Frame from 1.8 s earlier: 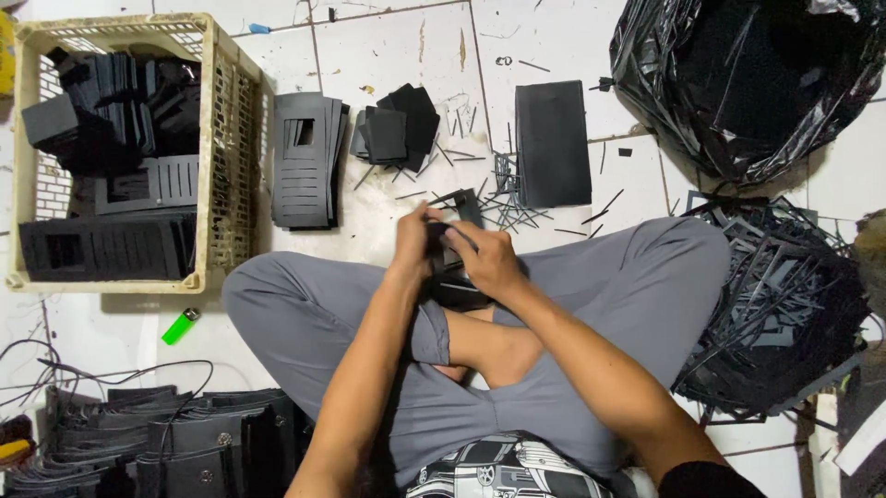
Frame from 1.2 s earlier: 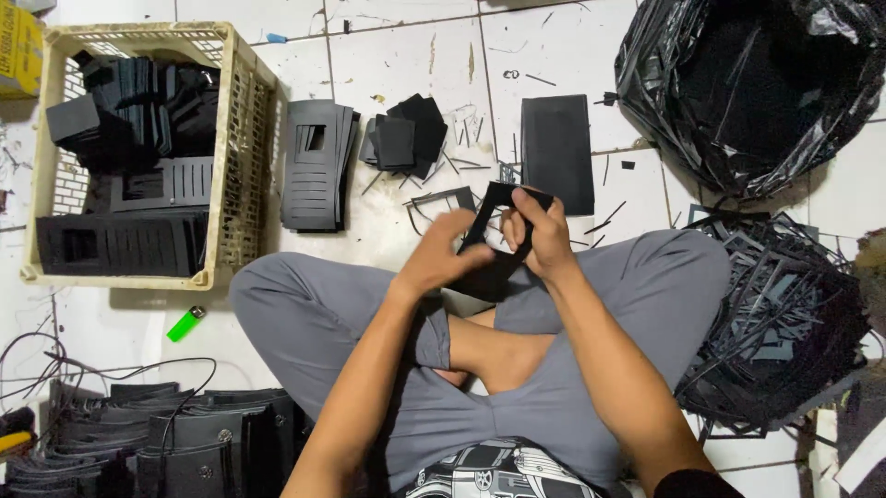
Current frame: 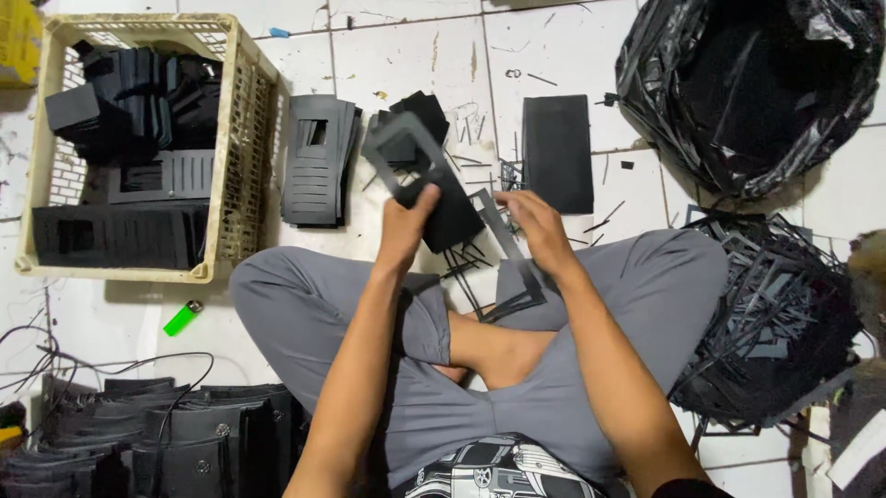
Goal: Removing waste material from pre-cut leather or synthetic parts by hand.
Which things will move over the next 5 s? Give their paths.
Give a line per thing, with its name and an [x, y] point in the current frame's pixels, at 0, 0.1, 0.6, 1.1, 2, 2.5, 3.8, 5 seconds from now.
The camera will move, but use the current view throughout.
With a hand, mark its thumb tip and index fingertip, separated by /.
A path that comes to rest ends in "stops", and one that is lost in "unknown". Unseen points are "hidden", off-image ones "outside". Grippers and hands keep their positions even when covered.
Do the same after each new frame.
black slotted leather panel with window: [426, 187] [460, 209] [476, 209] [460, 190] [471, 207] [476, 209] [458, 206] [465, 198]
black slotted leather panel with window: hidden hidden hidden hidden hidden hidden [533, 181] [549, 160]
left hand: [437, 191]/[435, 192] [468, 218]/[463, 219] [458, 202]/[463, 213] [457, 201]/[465, 213] [450, 202]/[461, 201] [453, 204]/[466, 192] [440, 197]/[439, 185] [463, 210]/[467, 186]
right hand: [510, 203]/[491, 196] [505, 202]/[489, 190] [487, 216]/[483, 208] [460, 222]/[471, 197] [485, 214]/[485, 202] [488, 205]/[484, 194] [552, 190]/[560, 163] [471, 214]/[480, 193]

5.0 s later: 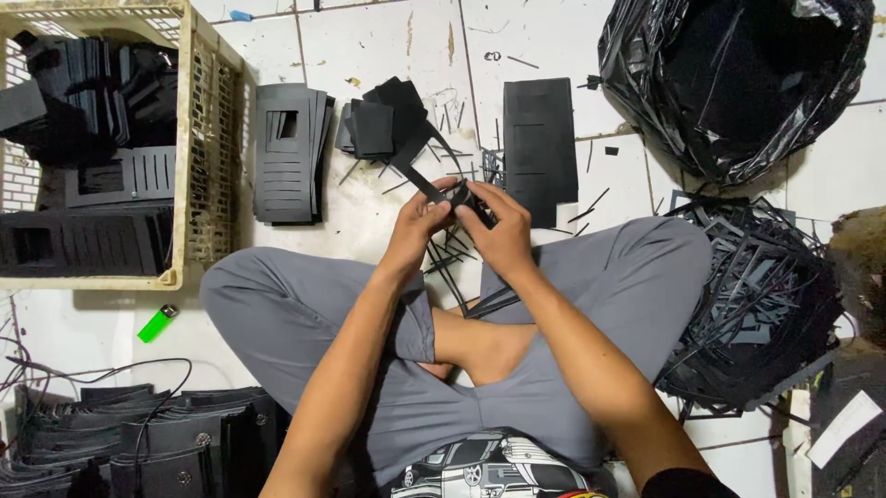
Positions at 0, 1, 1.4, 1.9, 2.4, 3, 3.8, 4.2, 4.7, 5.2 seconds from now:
left hand: [448, 204]/[452, 178] [454, 209]/[451, 207] [451, 205]/[451, 204] [454, 205]/[447, 206] [457, 201]/[457, 200] [451, 199]/[446, 196] [467, 201]/[466, 197] [442, 192]/[438, 191] [452, 205]/[450, 207] [444, 192]/[442, 193]
right hand: [456, 208]/[465, 186] [458, 216]/[462, 217] [456, 217]/[462, 223] [450, 216]/[464, 221] [467, 207]/[470, 216] [461, 206]/[465, 199] [481, 203]/[473, 209] [462, 201]/[462, 193] [460, 212]/[461, 209] [463, 201]/[463, 198]

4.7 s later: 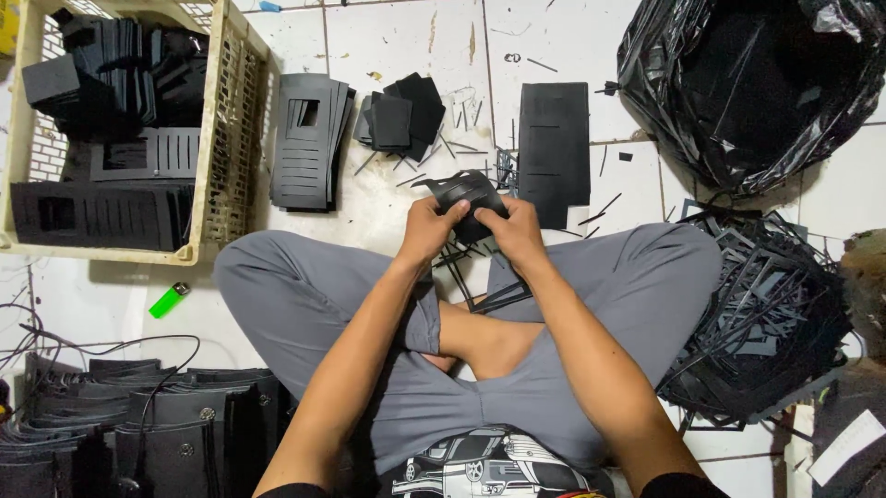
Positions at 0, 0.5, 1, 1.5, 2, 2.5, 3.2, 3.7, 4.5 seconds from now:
black slotted leather panel with window: [468, 196] [467, 193] [466, 190] [457, 187] stops
left hand: [468, 205]/[465, 207] [461, 193]/[458, 194] [471, 198]/[467, 204] [468, 195]/[466, 201] [469, 196]/[462, 203] [472, 198]/[473, 202] [458, 189]/[458, 192] [462, 192]/[461, 199] [451, 190]/[452, 204]
right hand: [476, 213]/[476, 210] [479, 202]/[479, 200] [475, 210]/[476, 204] [483, 209]/[482, 208] [482, 208]/[484, 214] [487, 212]/[482, 212] [457, 213]/[470, 182] [541, 182]/[529, 190] [470, 205]/[470, 198]

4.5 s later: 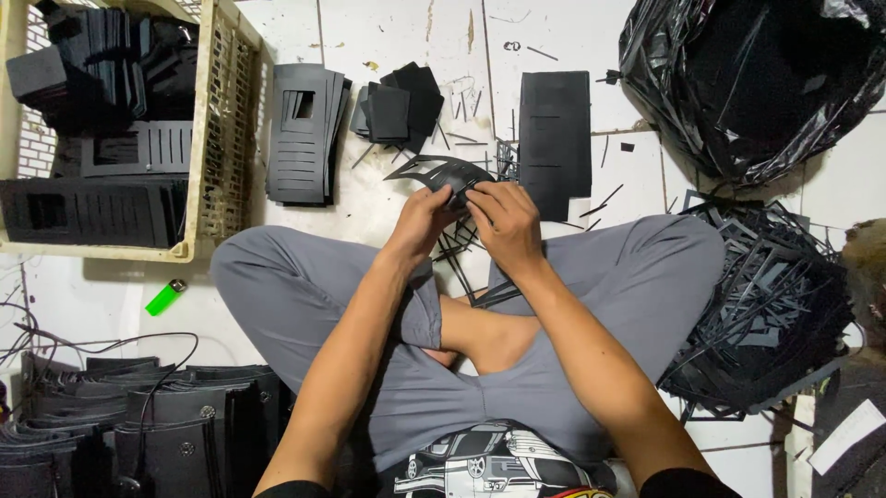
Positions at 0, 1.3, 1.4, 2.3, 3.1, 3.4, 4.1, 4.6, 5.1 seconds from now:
left hand: [446, 184]/[448, 199] [446, 183]/[447, 205] [445, 179]/[448, 202] [437, 178]/[437, 201] [451, 192]/[447, 218] [458, 187]/[465, 191] [477, 193]/[471, 190] [451, 178]/[450, 181] [451, 181]/[460, 180]
right hand: [466, 200]/[466, 193] [471, 190]/[471, 182] [468, 197]/[471, 181] [527, 171]/[521, 169] [520, 175]/[510, 178] [513, 177]/[506, 180] [486, 194]/[477, 200] [443, 237]/[447, 242] [467, 196]/[481, 173]

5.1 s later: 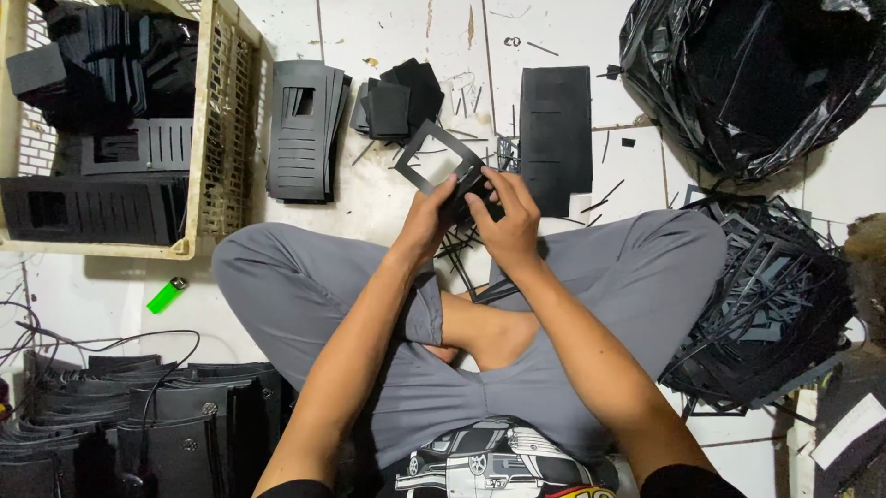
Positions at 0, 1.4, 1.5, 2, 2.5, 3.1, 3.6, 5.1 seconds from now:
black slotted leather panel with window: [453, 176] [462, 194] [454, 186] [287, 134] stops
black slotted leather panel with window: [555, 140] [555, 140] [555, 140] [555, 140] [555, 140] [558, 149] [552, 152] [468, 183]
left hand: [452, 178]/[461, 177] [439, 191]/[437, 185] [428, 188]/[426, 171] [247, 160]/[230, 138] [307, 168]/[307, 150] [445, 204]/[448, 188] [442, 177]/[438, 160] [484, 186]/[481, 187]
right hand: [468, 193]/[482, 170] [485, 202]/[487, 187] [478, 200]/[481, 184] [319, 170]/[325, 157] [502, 205]/[504, 198] [543, 201]/[582, 176] [555, 172]/[556, 160] [494, 191]/[493, 188]

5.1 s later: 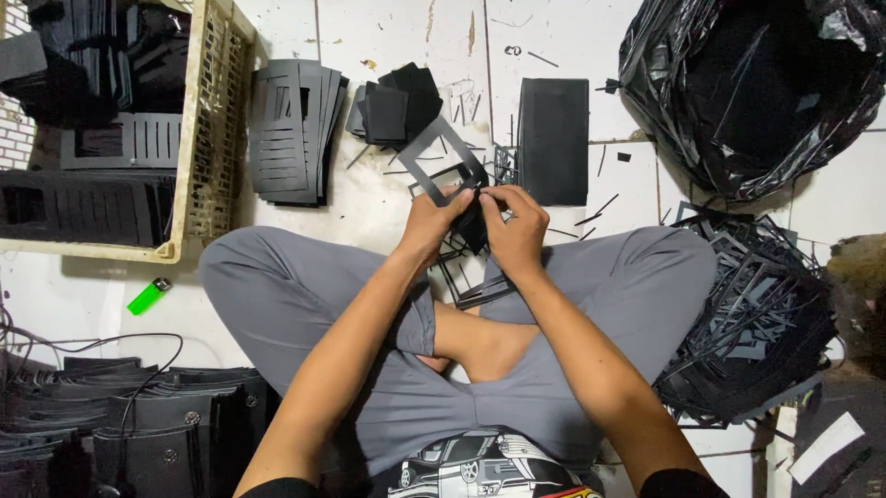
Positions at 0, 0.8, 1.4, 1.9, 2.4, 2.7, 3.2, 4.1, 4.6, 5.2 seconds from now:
black slotted leather panel with window: [455, 187] [463, 183] [470, 204] [463, 193] [460, 195] [458, 177] [474, 189] stops
left hand: [471, 190]/[468, 191] [467, 187]/[467, 190] [483, 203]/[482, 194] [469, 193]/[465, 189] [463, 183]/[457, 180] [466, 188]/[461, 180] [478, 228]/[476, 198] [478, 203]/[472, 204] [477, 200]/[476, 196] [459, 185]/[458, 187]
right hand: [481, 196]/[481, 194] [469, 203]/[492, 171] [478, 200]/[485, 205] [479, 209]/[477, 196] [471, 203]/[473, 199] [479, 198]/[481, 198] [517, 179]/[512, 179] [480, 206]/[486, 209] [494, 196]/[492, 199] [477, 198]/[497, 165]

